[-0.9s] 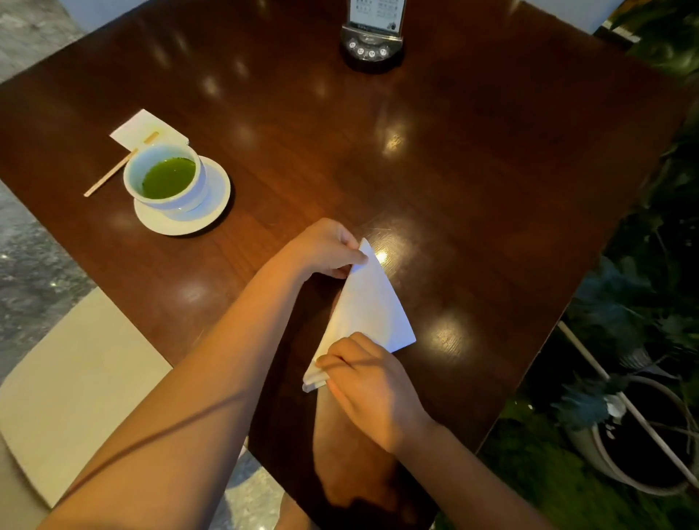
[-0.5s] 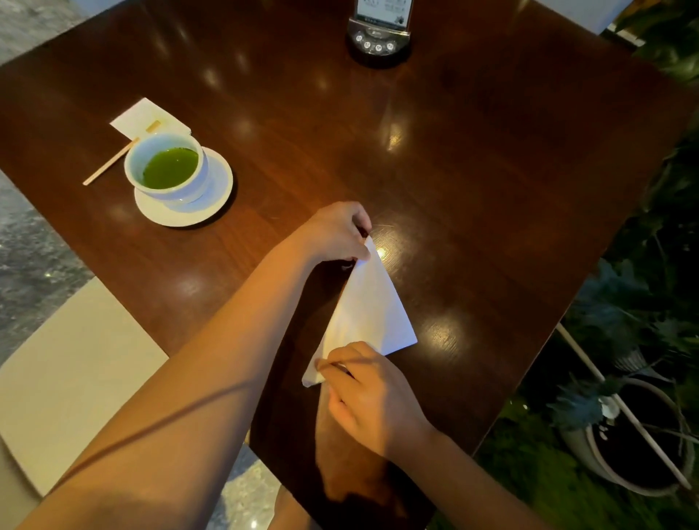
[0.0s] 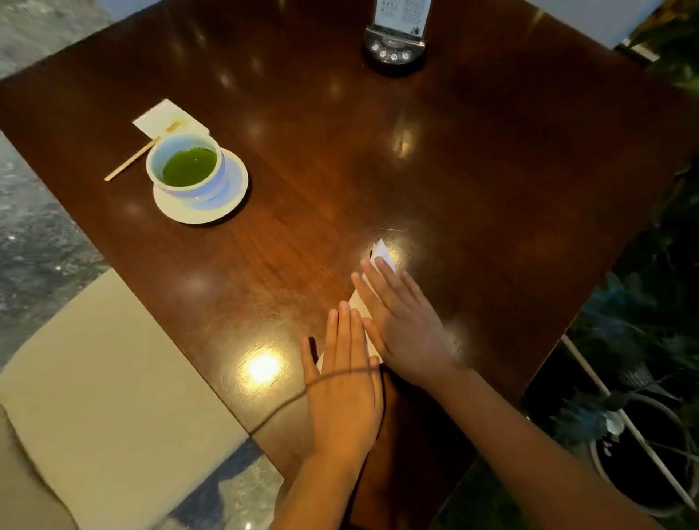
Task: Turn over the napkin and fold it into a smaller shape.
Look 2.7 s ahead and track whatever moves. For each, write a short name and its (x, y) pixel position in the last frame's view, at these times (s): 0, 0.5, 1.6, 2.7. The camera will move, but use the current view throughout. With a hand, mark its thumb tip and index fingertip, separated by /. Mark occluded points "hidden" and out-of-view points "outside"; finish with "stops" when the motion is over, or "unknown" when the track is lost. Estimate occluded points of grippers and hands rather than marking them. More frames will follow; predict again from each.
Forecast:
white triangular folded napkin: (365, 316) (371, 324) (373, 335) (260, 248)
left hand: (367, 357)/(351, 316) (366, 354)/(351, 315) (385, 397)/(380, 350) (269, 305)/(266, 260)
right hand: (364, 308)/(362, 270) (364, 278)/(374, 234) (389, 366)/(378, 323) (269, 279)/(266, 242)

